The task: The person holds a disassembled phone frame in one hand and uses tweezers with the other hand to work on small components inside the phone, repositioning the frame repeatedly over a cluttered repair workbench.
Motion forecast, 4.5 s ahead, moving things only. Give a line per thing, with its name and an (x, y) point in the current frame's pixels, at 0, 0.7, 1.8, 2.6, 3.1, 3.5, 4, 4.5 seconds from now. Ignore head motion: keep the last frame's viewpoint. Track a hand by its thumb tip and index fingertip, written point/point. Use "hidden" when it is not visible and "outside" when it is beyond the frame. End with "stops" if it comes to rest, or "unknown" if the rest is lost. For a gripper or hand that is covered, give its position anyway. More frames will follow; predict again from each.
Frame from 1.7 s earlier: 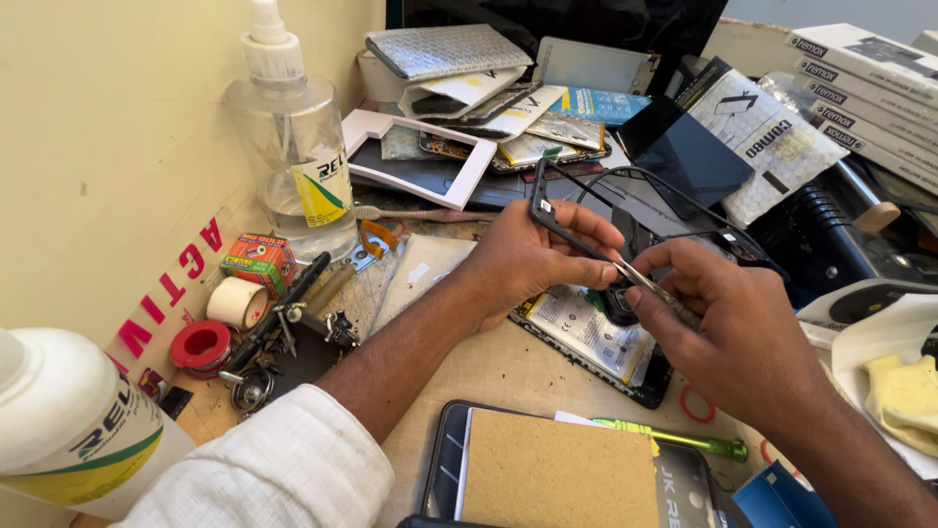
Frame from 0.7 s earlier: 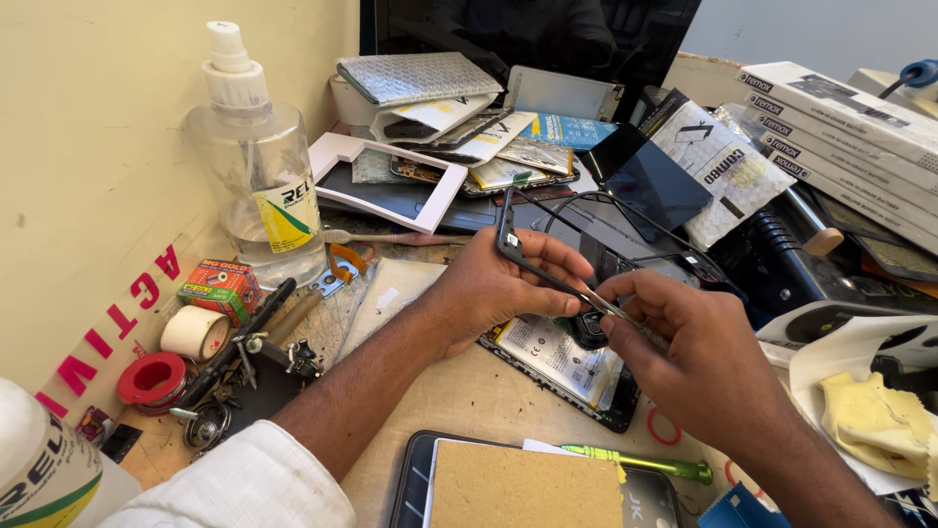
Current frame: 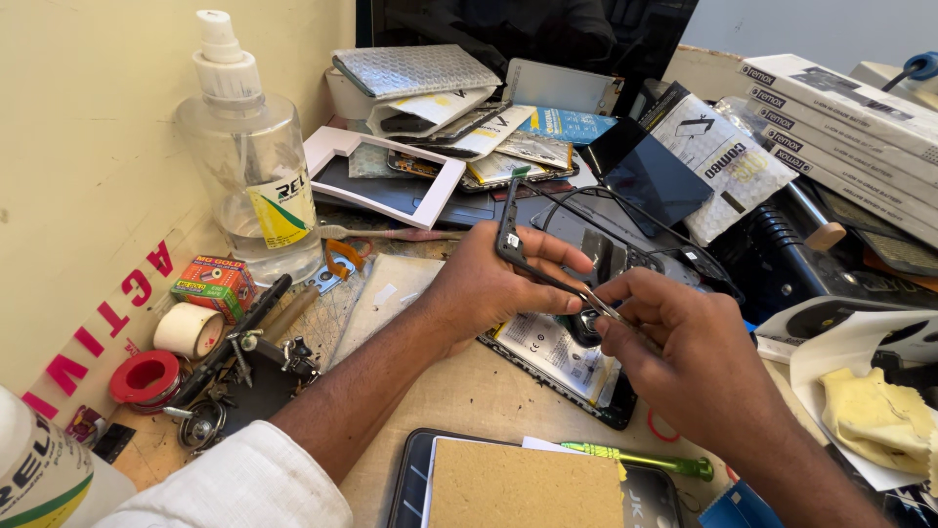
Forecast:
metal tweezers: (623, 321) (603, 304) (613, 296) (619, 304) (615, 288) (613, 290) (617, 295) (612, 287)
left hand: (569, 308)/(581, 270) (575, 293)/(576, 276) (589, 290)/(587, 272) stops
right hand: (595, 328)/(597, 302) (588, 323)/(601, 297) (594, 310)/(617, 299) (603, 311)/(624, 290) (618, 296)/(617, 285) (615, 305)/(619, 287) (611, 307)/(614, 289) (616, 301)/(613, 288)

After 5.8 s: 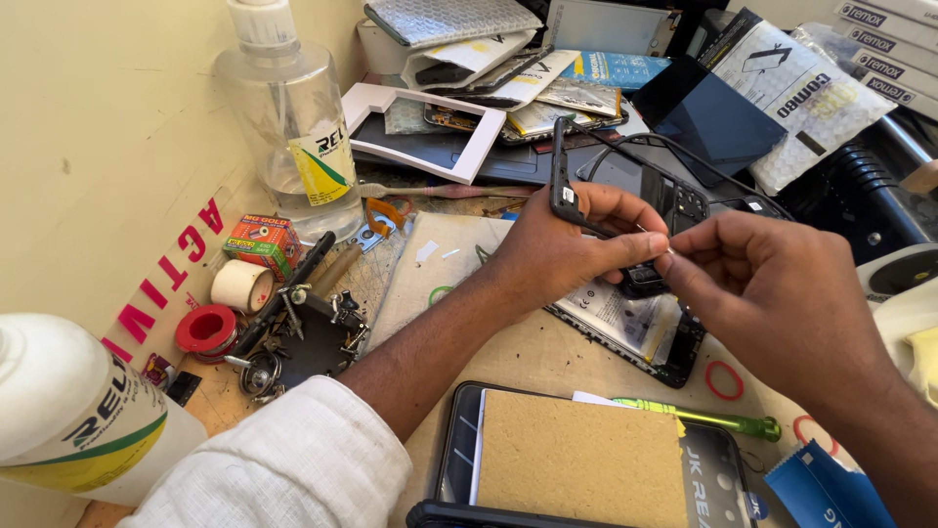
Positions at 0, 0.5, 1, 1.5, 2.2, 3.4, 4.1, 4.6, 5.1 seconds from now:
black plastic phone frame: (619, 202) (613, 197) (619, 190) (627, 195) (642, 122) (602, 144) stops
metal tweezers: (677, 255) (672, 244) (758, 240) (787, 217) (802, 264) (727, 237) (718, 242) (729, 239) (732, 240)
left hand: (656, 244)/(655, 235) (639, 215)/(642, 212) (624, 214)/(631, 184) (619, 217)/(623, 175) (660, 260)/(636, 131) (627, 212)/(635, 212) (625, 220)/(636, 213) (625, 217)/(634, 212) (625, 228)/(631, 217)
right hand: (669, 269)/(678, 262) (675, 256)/(693, 255) (701, 242)/(726, 217) (739, 216)/(723, 203) (734, 211)/(723, 212) (700, 248)/(715, 219) (691, 254)/(699, 232) (700, 245)/(705, 226) (697, 248)/(703, 211)

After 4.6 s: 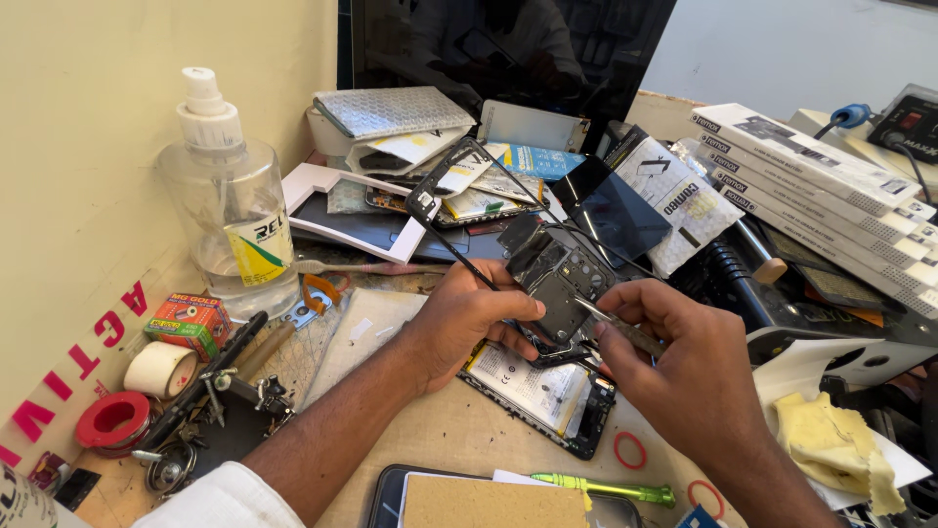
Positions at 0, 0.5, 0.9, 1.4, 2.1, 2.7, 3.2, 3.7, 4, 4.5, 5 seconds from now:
black plastic phone frame: (516, 239) (518, 243) (520, 241) (552, 352) (602, 351) (525, 248) (519, 221) (524, 232) (528, 231) (522, 255) (520, 267)
metal tweezers: (623, 326) (625, 327) (623, 327) (627, 309) (619, 305) (612, 301) (605, 311) (610, 318) (609, 315) (603, 310) (600, 313)
left hand: (538, 305)/(547, 300) (539, 315)/(545, 303) (540, 316)/(549, 302) (550, 309)/(584, 284) (569, 319)/(601, 302) (566, 305)/(575, 293) (545, 286)/(556, 300) (546, 292)/(555, 306) (554, 303)/(559, 313) (565, 326)/(563, 329) (567, 331)/(575, 325)
right hand: (600, 331)/(604, 313) (598, 333)/(601, 302) (598, 335)/(601, 303) (607, 320)/(603, 301) (637, 339)/(633, 295) (604, 318)/(599, 298) (599, 322)/(591, 302) (602, 326)/(602, 312) (598, 327)/(600, 314) (592, 327)/(597, 311) (594, 327)/(592, 312)

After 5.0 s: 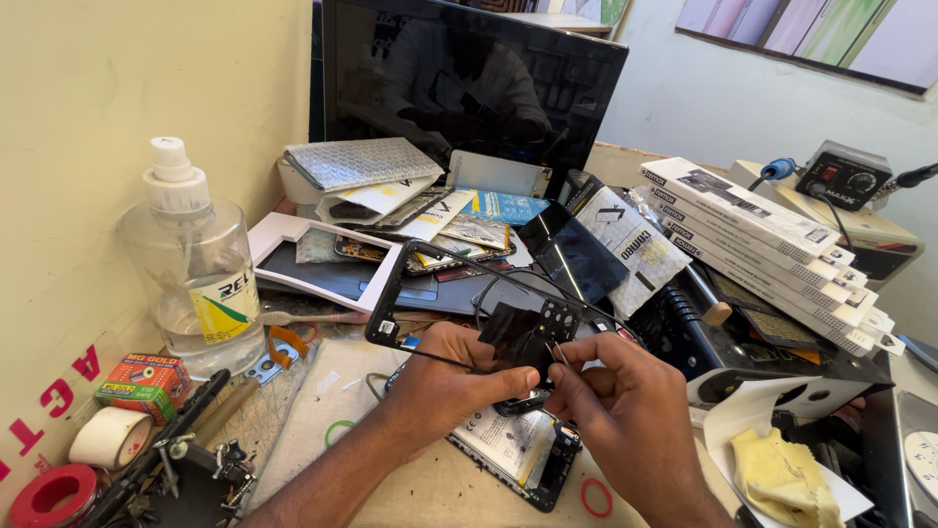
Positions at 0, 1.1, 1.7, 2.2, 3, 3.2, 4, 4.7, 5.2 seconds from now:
black plastic phone frame: (487, 320) (483, 305) (493, 289) (504, 297) (501, 304) (504, 305) (511, 307) stops
metal tweezers: (564, 362) (564, 357) (588, 365) (574, 384) (561, 386) (559, 385) (565, 389) stops
left hand: (533, 383)/(540, 376) (527, 372)/(536, 361) (519, 365)/(517, 370) (522, 374)/(518, 384) (516, 385)/(511, 394) (515, 384)/(506, 394) (523, 384)/(514, 395) stops
right hand: (558, 377)/(556, 361) (556, 368)/(559, 356) (558, 367)/(566, 345) (545, 391)/(548, 370) (535, 389)/(539, 372) (536, 393)/(540, 378) (541, 401)/(544, 384) stops

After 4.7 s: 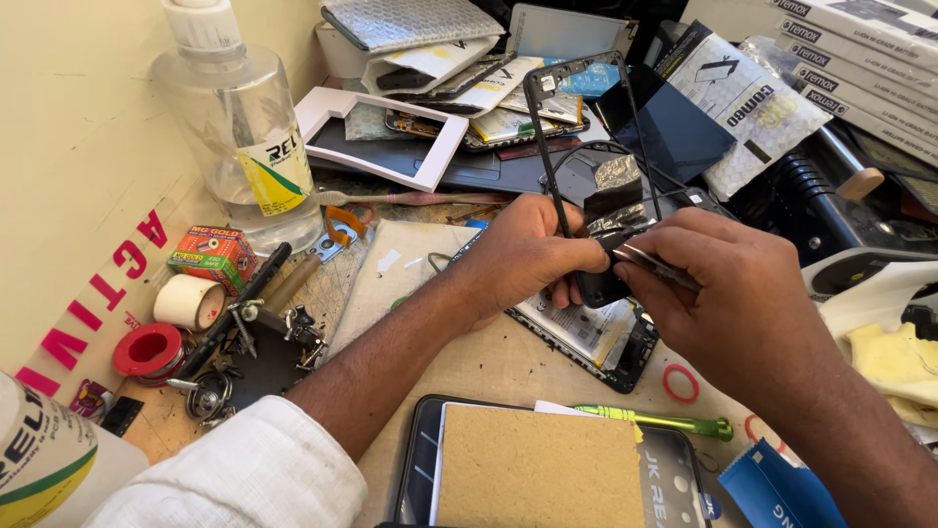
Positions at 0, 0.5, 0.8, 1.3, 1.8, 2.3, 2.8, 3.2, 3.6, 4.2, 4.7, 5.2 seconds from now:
black plastic phone frame: (594, 173) (597, 175) (595, 178) (605, 180) (596, 173) (581, 170) (575, 165) (571, 164) (569, 166) (559, 169) stops
metal tweezers: (660, 267) (658, 268) (653, 265) (677, 266) (681, 261) (649, 260) (643, 249) (647, 246) (649, 249) (640, 257) stops
left hand: (603, 261)/(592, 276) (603, 264)/(592, 279) (599, 265)/(587, 278) (603, 264)/(593, 277) (602, 248)/(595, 264) (604, 256)/(598, 264) (610, 250)/(595, 257) (607, 244)/(594, 249) (609, 246)/(596, 252) (615, 242)/(601, 243) stops
right hand: (626, 276)/(634, 253) (625, 277)/(636, 260) (625, 275)/(635, 265) (649, 277)/(648, 254) (662, 272)/(656, 251) (646, 277)/(645, 264) (643, 272)/(644, 251) (645, 266)/(649, 247) (644, 265)/(652, 249) (637, 274)/(637, 258) (630, 280)/(634, 269) (636, 274)/(637, 261)

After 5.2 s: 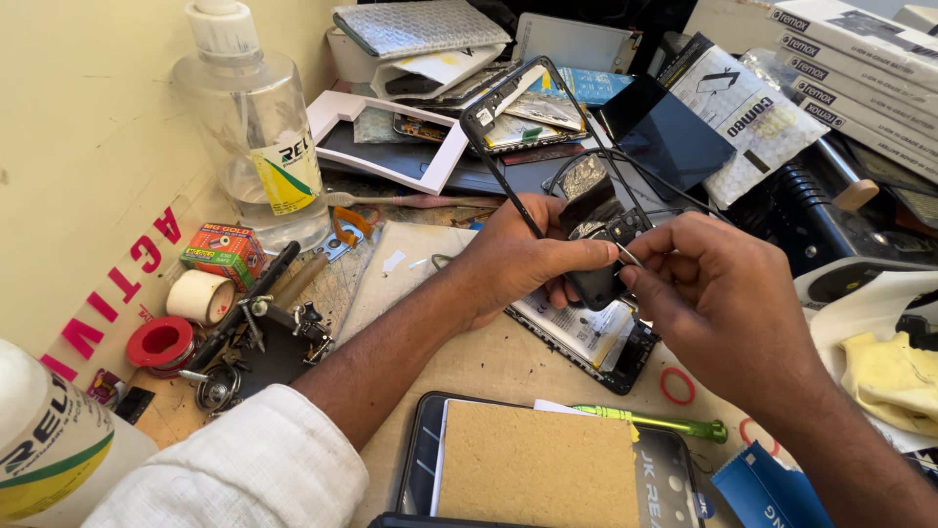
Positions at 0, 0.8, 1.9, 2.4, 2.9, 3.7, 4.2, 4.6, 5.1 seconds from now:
metal tweezers: (633, 261) (641, 250) (644, 254) (648, 249) (651, 247) (649, 247) (649, 242) (650, 246) (648, 253)
left hand: (613, 253)/(598, 254) (612, 234)/(603, 253) (608, 247)/(603, 253) (608, 259)/(604, 255) (607, 261)/(610, 260) (605, 266)/(613, 262) (606, 258)/(606, 255) (608, 262)/(610, 257) (607, 270)/(613, 266)
right hand: (631, 279)/(632, 266) (640, 270)/(638, 255) (643, 274)/(646, 252) (638, 264)/(644, 253) (646, 270)/(649, 254) (647, 268)/(656, 258) (645, 264)/(649, 249) (644, 266)/(649, 256) (642, 269)/(649, 261)

